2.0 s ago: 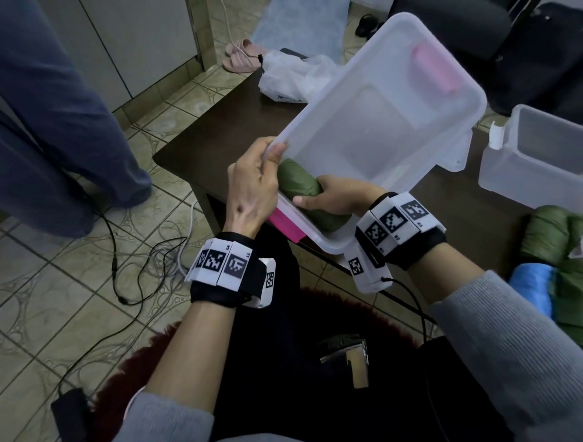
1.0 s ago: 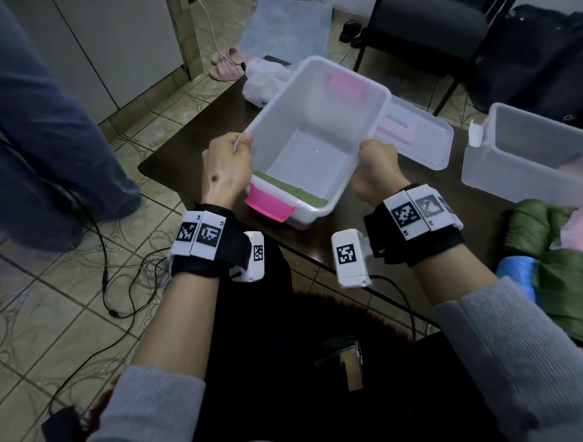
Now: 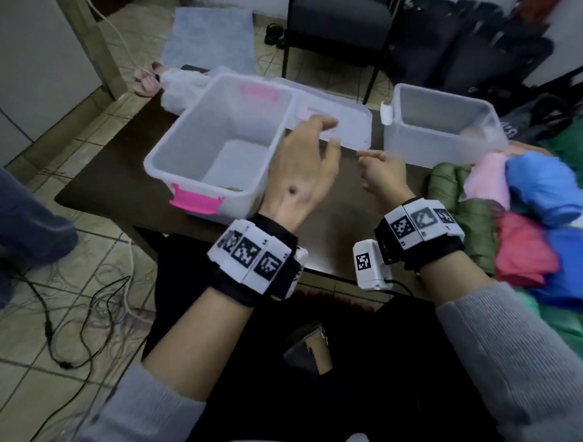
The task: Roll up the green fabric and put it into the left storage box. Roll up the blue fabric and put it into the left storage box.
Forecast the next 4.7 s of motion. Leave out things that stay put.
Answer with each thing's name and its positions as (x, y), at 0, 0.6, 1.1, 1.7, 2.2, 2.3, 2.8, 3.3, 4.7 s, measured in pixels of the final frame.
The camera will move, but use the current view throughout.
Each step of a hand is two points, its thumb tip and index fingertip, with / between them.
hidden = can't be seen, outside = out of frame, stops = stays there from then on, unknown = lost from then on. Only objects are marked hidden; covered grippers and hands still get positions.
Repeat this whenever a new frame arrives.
light blue fabric: (545, 187) (573, 187) (548, 182) (526, 144) (392, 207) (383, 205) (390, 201) (373, 204) (369, 188)
left hand: (332, 128)/(332, 112) (367, 232)/(351, 205) (368, 234)/(353, 210) (367, 235)/(353, 209) (350, 211)/(337, 188) (350, 218)/(349, 185) (354, 210)/(368, 198) (342, 187)/(344, 186) (337, 155)/(320, 149)
right hand: (360, 159)/(352, 153) (494, 195)/(517, 185) (509, 171)/(516, 169) (504, 143)/(531, 145) (365, 203)/(381, 207) (372, 180)/(366, 203) (401, 185)/(393, 194) (399, 205)/(382, 209) (384, 209)/(385, 210)

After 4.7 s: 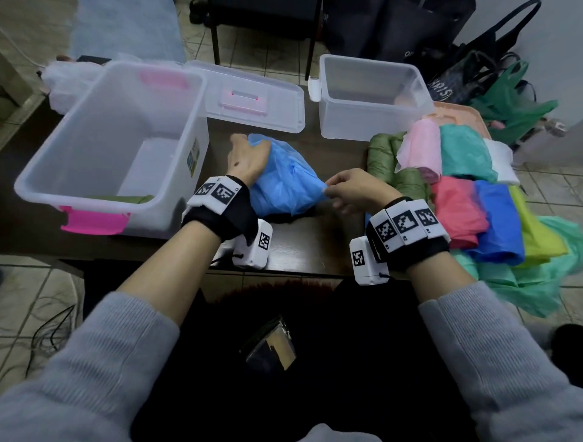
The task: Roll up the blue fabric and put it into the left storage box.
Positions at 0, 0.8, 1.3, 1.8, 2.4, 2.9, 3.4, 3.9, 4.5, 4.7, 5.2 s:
light blue fabric: (283, 180) (271, 161) (281, 176) (285, 183) (287, 189) (286, 189) (287, 191) (289, 180) (289, 175) (286, 178) (304, 184)
left hand: (265, 141)/(248, 137) (266, 133)/(227, 118) (289, 171)/(279, 171) (270, 93)/(263, 68) (306, 202)/(309, 175) (303, 201)/(309, 172) (305, 179)/(305, 174) (292, 229)/(292, 200) (289, 223)/(280, 208) (292, 218)/(277, 200) (288, 219)/(289, 195)
right hand: (323, 192)/(322, 193) (293, 203)/(274, 180) (295, 237)/(280, 212) (296, 252)/(278, 225) (297, 251)/(284, 225) (295, 248)/(288, 225) (291, 239)/(293, 218) (294, 207)/(298, 202) (308, 219)/(300, 193) (306, 224)/(299, 195) (299, 214)/(299, 198)

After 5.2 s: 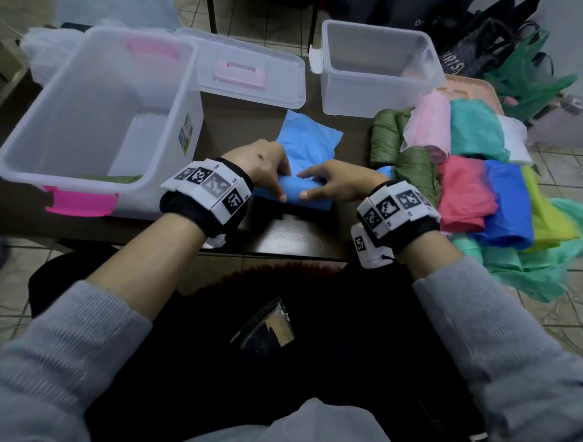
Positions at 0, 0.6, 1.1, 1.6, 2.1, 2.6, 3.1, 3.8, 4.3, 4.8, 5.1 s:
clear storage box with pink latches: (108, 124) (108, 124) (108, 124) (108, 124) (108, 124) (108, 124) (108, 124) (108, 124) (118, 133) (131, 105) (133, 104)
light blue fabric: (303, 164) (288, 173) (288, 166) (293, 174) (294, 181) (294, 181) (286, 185) (234, 132) (58, 55) (106, 148) (109, 158)
left hand: (286, 201)/(287, 176) (295, 198)/(279, 187) (290, 198)/(286, 173) (284, 198)/(288, 182) (287, 193)/(288, 175) (283, 187)/(291, 168) (282, 188)/(292, 168) (141, 27)/outside (12, 113)/(45, 144) outside/(22, 140) outside/(21, 143)
right hand: (298, 196)/(298, 179) (301, 199)/(298, 183) (295, 189)/(291, 172) (299, 196)/(294, 177) (292, 198)/(300, 173) (288, 211)/(296, 160) (279, 202)/(294, 169) (241, 133)/(244, 142) (91, 74)/(114, 43) (129, 151)/(140, 131) (120, 161)/(153, 151)

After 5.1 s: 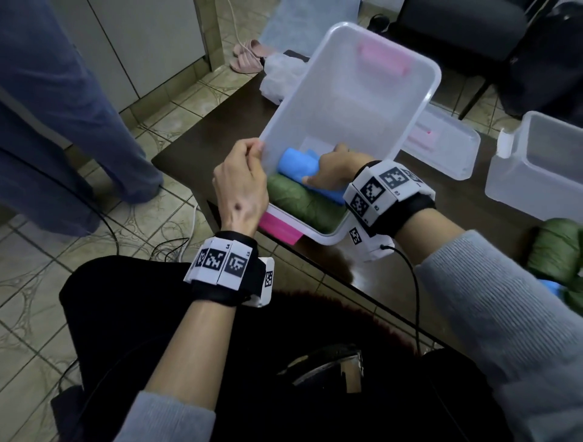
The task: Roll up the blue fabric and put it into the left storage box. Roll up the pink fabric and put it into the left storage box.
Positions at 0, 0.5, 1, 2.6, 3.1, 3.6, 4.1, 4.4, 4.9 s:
clear storage box with pink latches: (343, 137) (339, 138) (325, 162) (305, 151) stops
light blue fabric: (308, 172) (317, 186) stops
light pink fabric: outside outside outside outside (490, 223) (445, 244) (436, 234) (428, 242) (432, 244)
left hand: (255, 139)/(261, 141) (263, 134)/(268, 137) (269, 132)/(264, 135) (480, 296)/(473, 259) (483, 292)/(458, 246) (459, 255)/(437, 243) (449, 191)/(456, 188) (458, 227)/(459, 221) (455, 251)/(462, 229)
right hand: (306, 174)/(327, 174) (352, 104)/(342, 78) (380, 164)/(371, 155) outside (515, 232)/(517, 241) (499, 254)/(490, 233) (470, 274)/(455, 235) (454, 287)/(446, 242) (441, 295)/(434, 252)

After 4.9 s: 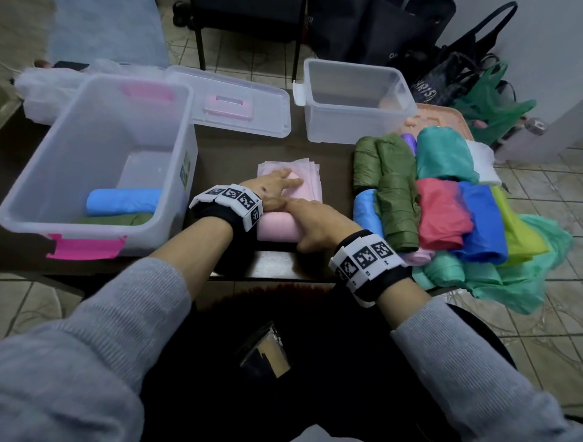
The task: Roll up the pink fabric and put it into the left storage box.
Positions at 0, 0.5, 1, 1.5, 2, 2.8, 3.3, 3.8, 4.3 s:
light pink fabric: (289, 200) (287, 204) (287, 209) (287, 206) (288, 200) (289, 207) (288, 211) (291, 213) (279, 213)
left hand: (299, 200)/(300, 178) (296, 195)/(301, 177) (293, 195)/(303, 172) (281, 220)/(286, 211) (288, 210)/(286, 203) (277, 197)/(272, 198) (276, 194)/(270, 195) stops
right hand: (298, 242)/(281, 209) (290, 243)/(287, 219) (286, 260)/(295, 234) (289, 247)/(296, 206) (295, 225)/(292, 207) (292, 214)/(295, 198) (282, 227)/(294, 209) (275, 232)/(299, 199) (276, 232)/(291, 203)

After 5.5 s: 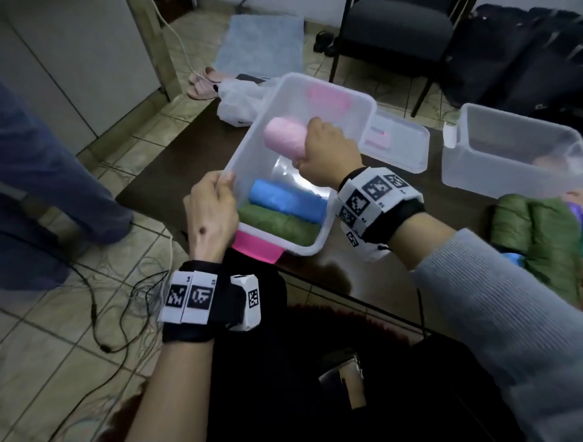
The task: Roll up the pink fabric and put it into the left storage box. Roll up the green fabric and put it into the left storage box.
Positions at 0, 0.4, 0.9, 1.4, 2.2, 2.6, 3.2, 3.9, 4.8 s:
clear storage box with pink latches: (299, 169) (305, 165) (306, 166) (292, 174) (286, 171) stops
light pink fabric: (290, 139) (296, 166) (296, 182) stops
loose olive green fabric roll: (553, 269) (553, 269) (553, 269) (553, 269) (553, 269) (569, 287) (522, 220) (433, 244) (427, 238)
left hand: (225, 170)/(230, 173) (229, 178)/(235, 179) (231, 174)/(236, 176) (232, 163)/(232, 167) (424, 206)/(413, 180) (424, 262)/(405, 232) (420, 267)/(405, 234) (380, 222)/(375, 221) (423, 226)/(420, 222)
right hand: (298, 154)/(311, 127) (298, 178)/(314, 154) (289, 146)/(289, 129) (343, 163)/(330, 169) (458, 210)/(463, 200) (549, 263)/outside (494, 219)/(530, 197) (433, 235)/(445, 227) (419, 281)/(404, 256)

